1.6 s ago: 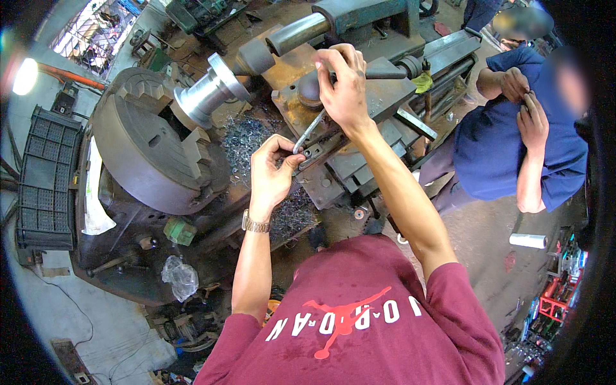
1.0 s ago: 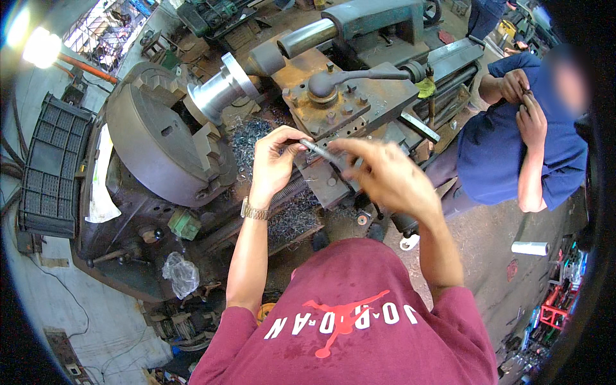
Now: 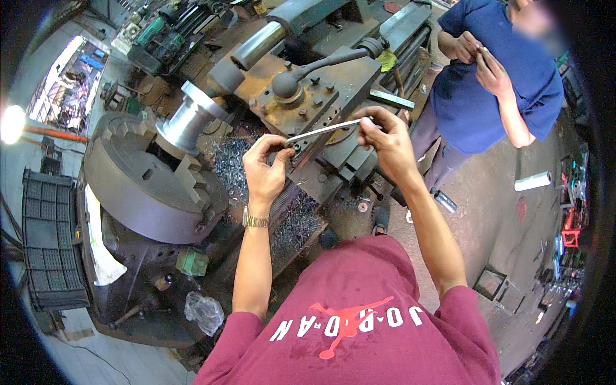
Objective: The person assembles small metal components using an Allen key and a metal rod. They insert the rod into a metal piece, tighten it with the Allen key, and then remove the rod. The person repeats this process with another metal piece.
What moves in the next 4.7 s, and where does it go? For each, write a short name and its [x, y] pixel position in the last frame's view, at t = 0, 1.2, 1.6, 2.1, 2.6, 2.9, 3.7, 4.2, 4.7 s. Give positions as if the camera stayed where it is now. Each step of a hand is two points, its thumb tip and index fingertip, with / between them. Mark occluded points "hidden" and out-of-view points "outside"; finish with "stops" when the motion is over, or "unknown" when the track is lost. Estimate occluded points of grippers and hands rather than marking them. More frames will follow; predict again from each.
metal Allen key: [325, 129] [289, 177] [308, 168] [306, 111] [305, 103] [296, 164] [326, 138] [312, 119] [317, 112]
right hand: [361, 119]/[355, 116] [300, 242]/[296, 232] [332, 219]/[333, 202] [328, 72]/[319, 76] [338, 58]/[325, 62] [328, 204]/[328, 186] [377, 131]/[364, 126] [343, 84]/[337, 80] [351, 77]/[344, 72]

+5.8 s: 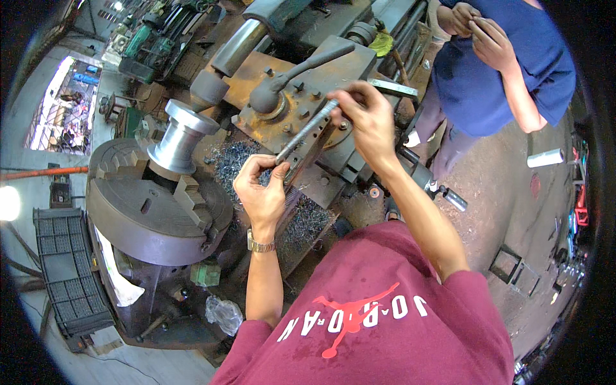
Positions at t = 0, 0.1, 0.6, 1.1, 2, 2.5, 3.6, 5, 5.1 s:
metal Allen key: [305, 131] [294, 124] [292, 124] [285, 112] [317, 155] [292, 126] [315, 136] [275, 211] [279, 208]
left hand: [285, 163]/[276, 167] [286, 163]/[275, 167] [285, 165]/[273, 170] [272, 160]/[260, 164] [281, 171]/[270, 174] [274, 169]/[263, 177] [285, 163]/[273, 168] [271, 177]/[272, 170] [271, 176]/[272, 168]
right hand: [341, 92]/[336, 93] [314, 81]/[313, 82] [310, 76]/[308, 78] [323, 56]/[314, 55] [362, 138]/[361, 136] [325, 80]/[326, 76] [356, 109]/[351, 108] [297, 276]/[286, 270] [305, 273]/[295, 266]

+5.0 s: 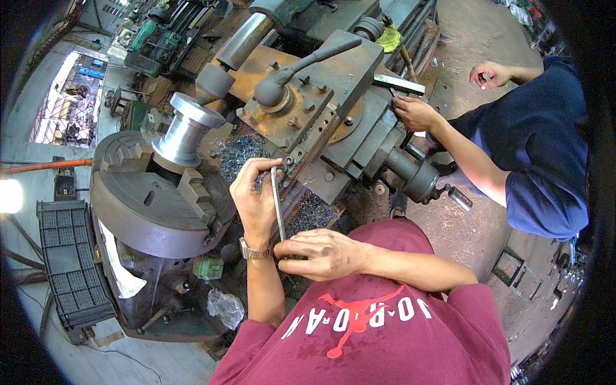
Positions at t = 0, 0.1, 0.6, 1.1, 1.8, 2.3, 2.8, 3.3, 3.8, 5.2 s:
metal Allen key: [278, 205] [283, 202] [322, 144] [299, 127] [301, 200] [321, 135] [298, 118] [252, 144] [276, 146] [264, 116]
left hand: [275, 171]/[276, 164] [275, 170]/[277, 162] [283, 162]/[274, 162] [283, 164]/[272, 167] [277, 166]/[281, 157] [286, 157]/[275, 159] [285, 156]/[274, 161] [217, 148]/[221, 130] [270, 126]/[275, 119] [276, 147]/[278, 134]
right hand: [299, 271]/[288, 265] [307, 269]/[297, 262] [367, 127]/[366, 122] [325, 79]/[320, 77] [335, 257]/[331, 247] [365, 118]/[365, 110] [320, 75]/[316, 68] [311, 157]/[303, 143] [288, 151]/[287, 138] [258, 111]/[249, 101]

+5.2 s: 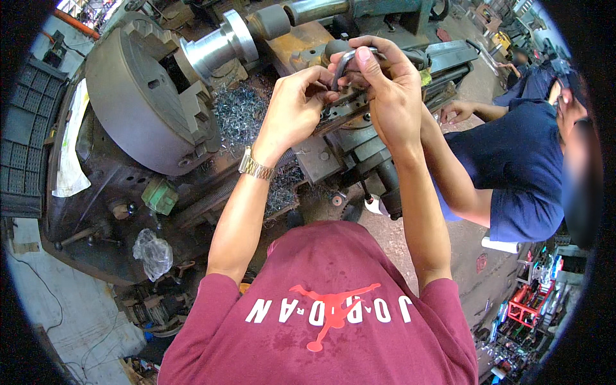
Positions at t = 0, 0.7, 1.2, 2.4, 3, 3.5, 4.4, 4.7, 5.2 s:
metal Allen key: [343, 62] [339, 79] [334, 80] [328, 87] [332, 83] [335, 79] [336, 87] [317, 100] [324, 90]
left hand: [323, 95]/[334, 85] [334, 103]/[337, 100] [337, 101]/[329, 95] [323, 105]/[332, 98] [325, 100]/[320, 98] [320, 103]/[332, 98] [328, 109]/[336, 103] [334, 110]/[332, 104] [324, 108]/[333, 99]
right hand: [360, 51]/[349, 41] [320, 44]/[313, 49] [297, 73]/[311, 59] [312, 49]/[317, 61] [292, 65]/[305, 72] [347, 55]/[334, 31] [333, 33]/[315, 49] [308, 79]/[310, 94] [312, 58]/[317, 72]

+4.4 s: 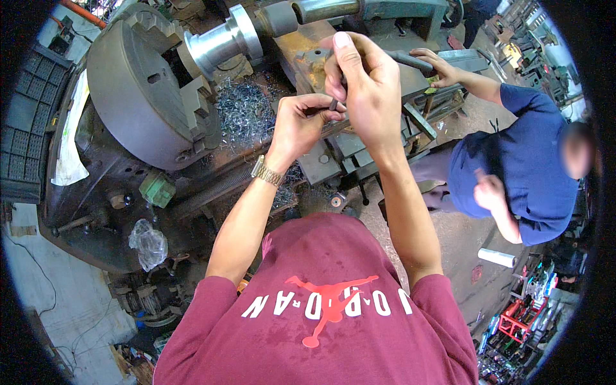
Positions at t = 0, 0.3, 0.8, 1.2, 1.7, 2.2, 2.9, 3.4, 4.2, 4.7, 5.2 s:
metal Allen key: [338, 91] [317, 104] [325, 95] [332, 87] [331, 76] [321, 78] hidden hidden [301, 100] hidden hidden
left hand: [330, 113]/[338, 108] [336, 114]/[334, 108] [325, 112]/[335, 104] [325, 106]/[337, 99] [323, 102]/[334, 94] [321, 117]/[322, 109] [324, 119]/[326, 112] [318, 114]/[314, 104] [309, 127]/[306, 119] [311, 118]/[298, 100] [314, 129]/[303, 106]
right hand: [337, 36]/[318, 51] [306, 84]/[309, 99] [313, 62]/[317, 77] [329, 46]/[336, 70] [347, 19]/[340, 55] [376, 54]/[328, 52] [279, 49]/[286, 72] [240, 108]/[278, 107] [315, 44]/[287, 72] [270, 98]/[264, 99] [248, 85]/[265, 90]

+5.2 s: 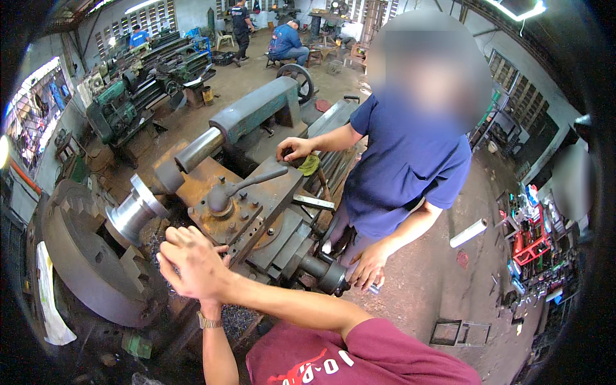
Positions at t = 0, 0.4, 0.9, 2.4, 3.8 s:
left hand: [227, 262]/[211, 248] [229, 258]/[216, 249] [229, 254]/[220, 244] [231, 257]/[218, 247] [213, 266]/[201, 259]
right hand: [162, 258]/[174, 256] [181, 258]/[193, 252] [195, 250]/[190, 234] [186, 232]/[177, 233] [174, 236]/[172, 232]

